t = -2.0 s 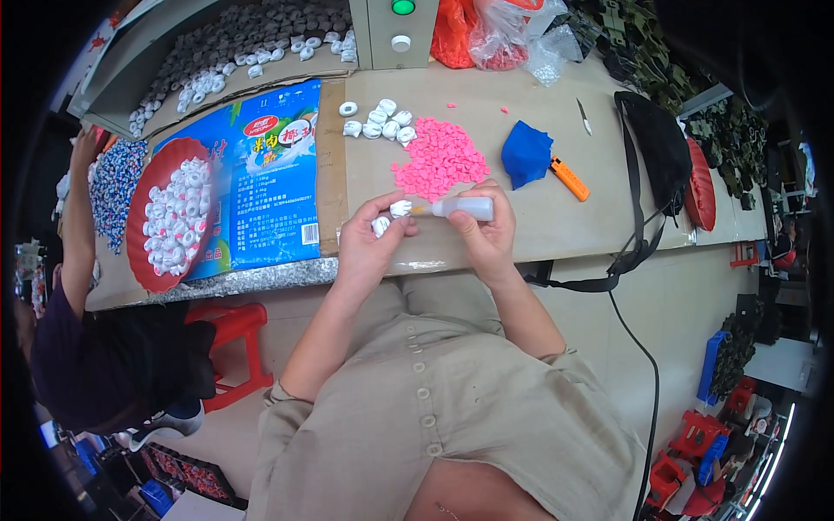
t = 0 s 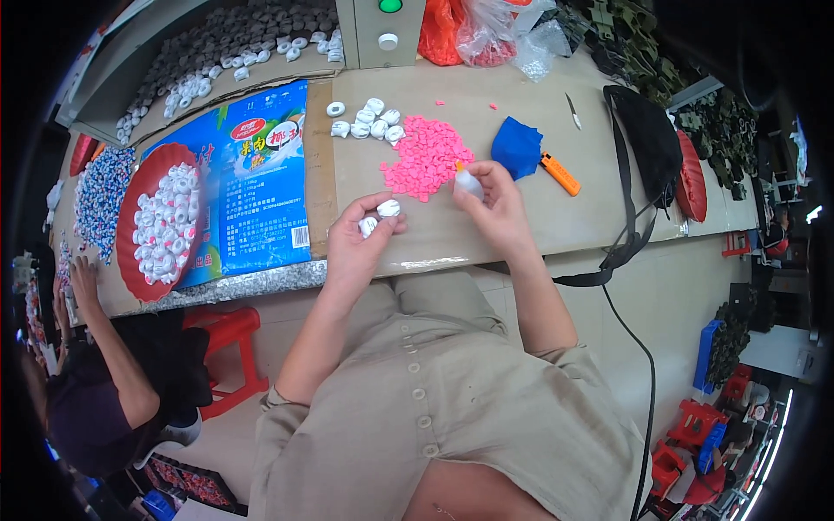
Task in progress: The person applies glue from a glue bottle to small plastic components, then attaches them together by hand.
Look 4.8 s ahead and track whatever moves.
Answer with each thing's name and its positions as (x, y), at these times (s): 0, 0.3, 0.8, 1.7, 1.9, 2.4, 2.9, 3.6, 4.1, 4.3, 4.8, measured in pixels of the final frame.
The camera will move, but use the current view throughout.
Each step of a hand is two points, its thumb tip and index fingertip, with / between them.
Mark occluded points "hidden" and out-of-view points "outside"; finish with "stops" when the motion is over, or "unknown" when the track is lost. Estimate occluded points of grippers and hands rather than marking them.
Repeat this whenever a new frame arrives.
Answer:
glue bottle with orange nozzle: (468, 184) (445, 204) (438, 198) (437, 198) (438, 195) (432, 199) (427, 203) (423, 93) (355, 139) (375, 126) (441, 178)
white plastic component: (340, 129) (340, 129) (340, 129) (340, 129) (340, 129) (340, 129) (340, 129) (340, 129) (342, 154) (343, 166) (347, 196)
left hand: (395, 220)/(392, 200) (396, 220)/(393, 198) (396, 219)/(393, 197) (398, 223)/(400, 197) (399, 224)/(403, 199) (396, 221)/(401, 200) (386, 214)/(391, 202) (299, 129)/(302, 104) (348, 182)/(346, 154) (358, 191)/(345, 156) (359, 208)/(354, 188)
right hand: (455, 196)/(464, 175) (442, 207)/(437, 197) (437, 204)/(431, 192) (410, 215)/(412, 211) (410, 214)/(412, 211) (403, 215)/(406, 210) (402, 215)/(403, 210) (408, 105)/(399, 90) (350, 157)/(338, 144) (363, 142)/(350, 125) (444, 179)/(435, 162)

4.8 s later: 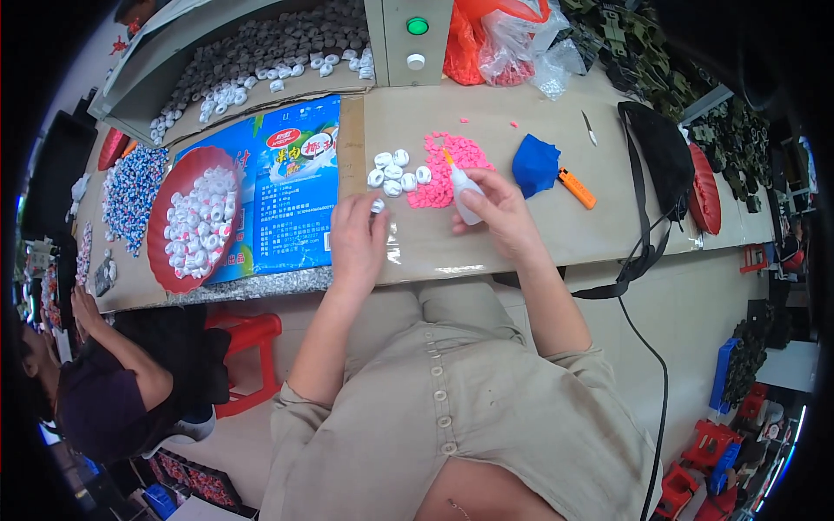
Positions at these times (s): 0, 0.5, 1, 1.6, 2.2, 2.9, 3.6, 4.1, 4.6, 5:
glue bottle with orange nozzle: (465, 191) (506, 185) (491, 202) (485, 220) (484, 223) (485, 224) (505, 205) (483, 199) (462, 209) (482, 210)
white plastic component: (377, 206) (413, 219) (424, 218) (424, 220) (424, 222) (424, 221) (423, 220) (409, 217) (414, 218) (418, 219)
left hand: (387, 218)/(384, 199) (403, 213)/(410, 200) (432, 233)/(427, 210) stops
right hand: (468, 192)/(460, 177) (520, 187)/(511, 177) (500, 198)/(494, 189) (481, 224)/(490, 214) (476, 229)/(490, 216) (473, 229)/(490, 217) (502, 210)/(511, 199) (475, 208)/(475, 193) (458, 214)/(454, 204) (452, 217)/(456, 214)

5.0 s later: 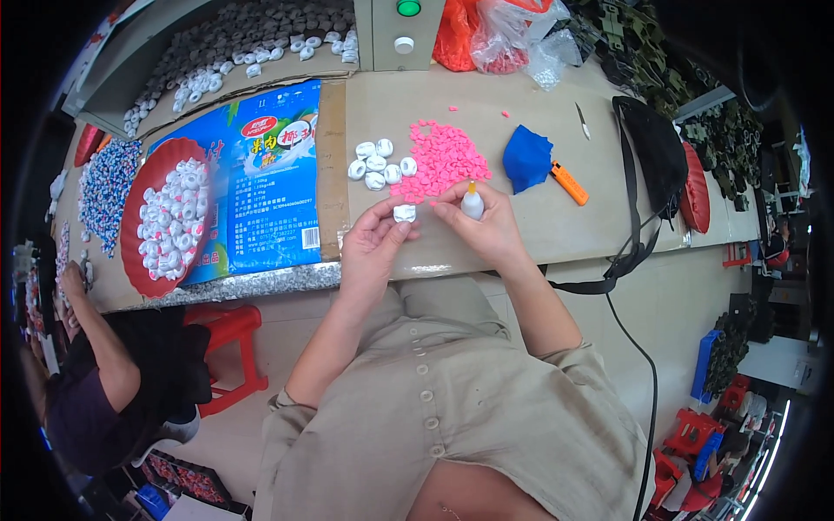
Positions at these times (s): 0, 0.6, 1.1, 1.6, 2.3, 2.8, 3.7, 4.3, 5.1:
glue bottle with orange nozzle: (472, 203) (459, 214) (451, 215) (449, 215) (482, 192) (476, 195) (461, 213) stops
white plastic component: (404, 214) (413, 220) (406, 221) (407, 223) (389, 226) (376, 228) stops
white plastic component: (375, 181) (375, 181) (375, 181) (375, 181) (379, 180) (395, 205) stops
left hand: (410, 226)/(404, 200) (416, 233)/(418, 205) (412, 228)/(415, 208) (410, 227)/(412, 210) (373, 193)/(375, 171) (406, 217)/(400, 194) stops
right hand: (440, 210)/(444, 207) (427, 224)/(429, 219) (421, 224)/(424, 218) (421, 226)/(423, 222) (484, 194)/(480, 182) (472, 195)/(478, 183) (451, 220)/(468, 203) (447, 221)/(469, 204) (454, 218)/(474, 203)

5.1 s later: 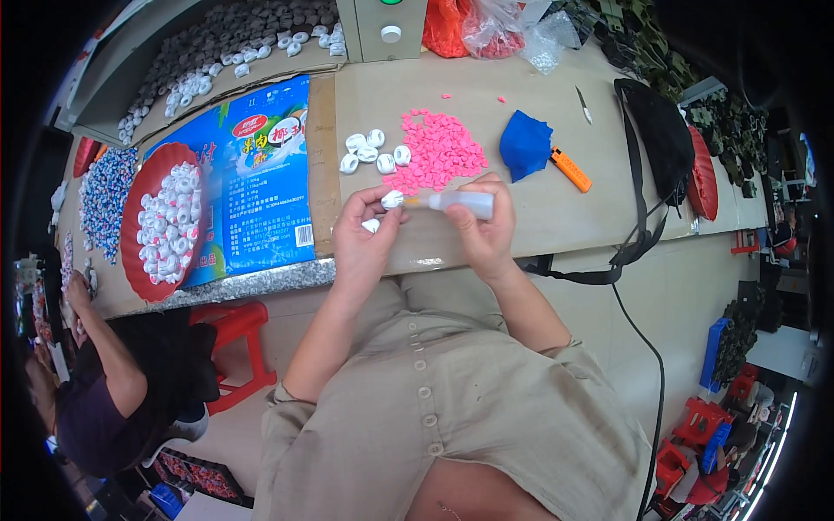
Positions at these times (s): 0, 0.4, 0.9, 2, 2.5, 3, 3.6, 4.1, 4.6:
glue bottle with orange nozzle: (463, 203) (480, 183) (434, 199) (446, 203) (445, 200) (440, 204) (450, 193) (477, 181) (478, 183)
white plastic component: (370, 225) (365, 224) (350, 224) (375, 229) (370, 226) (371, 224) (356, 227) (344, 229) (366, 223)
white plastic component: (392, 199) (388, 197) (371, 194) (401, 206) (397, 203) (398, 206) (373, 210) (353, 213) (378, 211)
white plastic component: (348, 163) (348, 163) (348, 163) (348, 163) (348, 163) (348, 163) (348, 163) (359, 178) (395, 196)
left hand: (400, 211)/(392, 192) (396, 209)/(389, 189) (376, 204)/(369, 185) (405, 221)/(409, 193) (400, 213)/(405, 192) (401, 214)/(405, 197) (332, 151)/(334, 152) (357, 186)/(359, 172) (404, 208)/(392, 184)
right hand: (449, 209)/(469, 193) (468, 196)/(483, 168) (431, 205)/(425, 191) (414, 204)/(417, 201) (413, 204)/(413, 198) (411, 208)/(411, 205) (462, 187)/(453, 176) (489, 179)/(482, 172) (480, 182)/(481, 169)

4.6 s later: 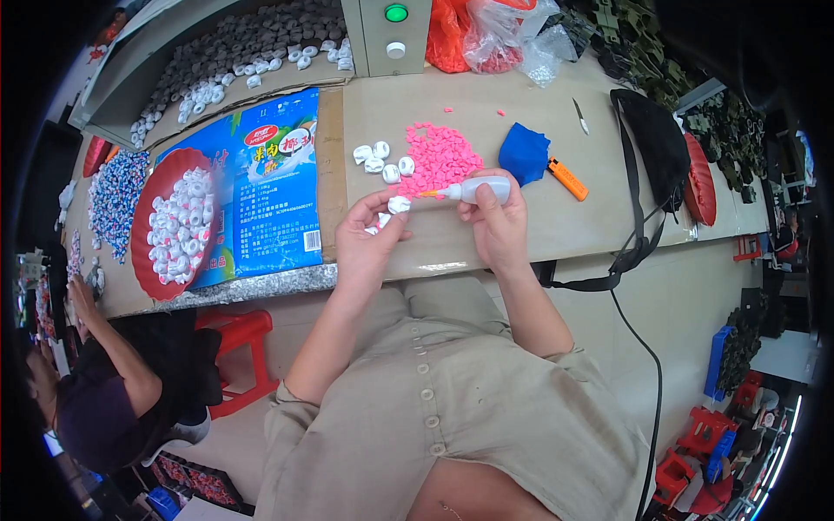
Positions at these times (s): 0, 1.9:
glue bottle with orange nozzle: (478, 191) (463, 212)
right hand: (480, 191)/(481, 178) (451, 218)/(470, 202)

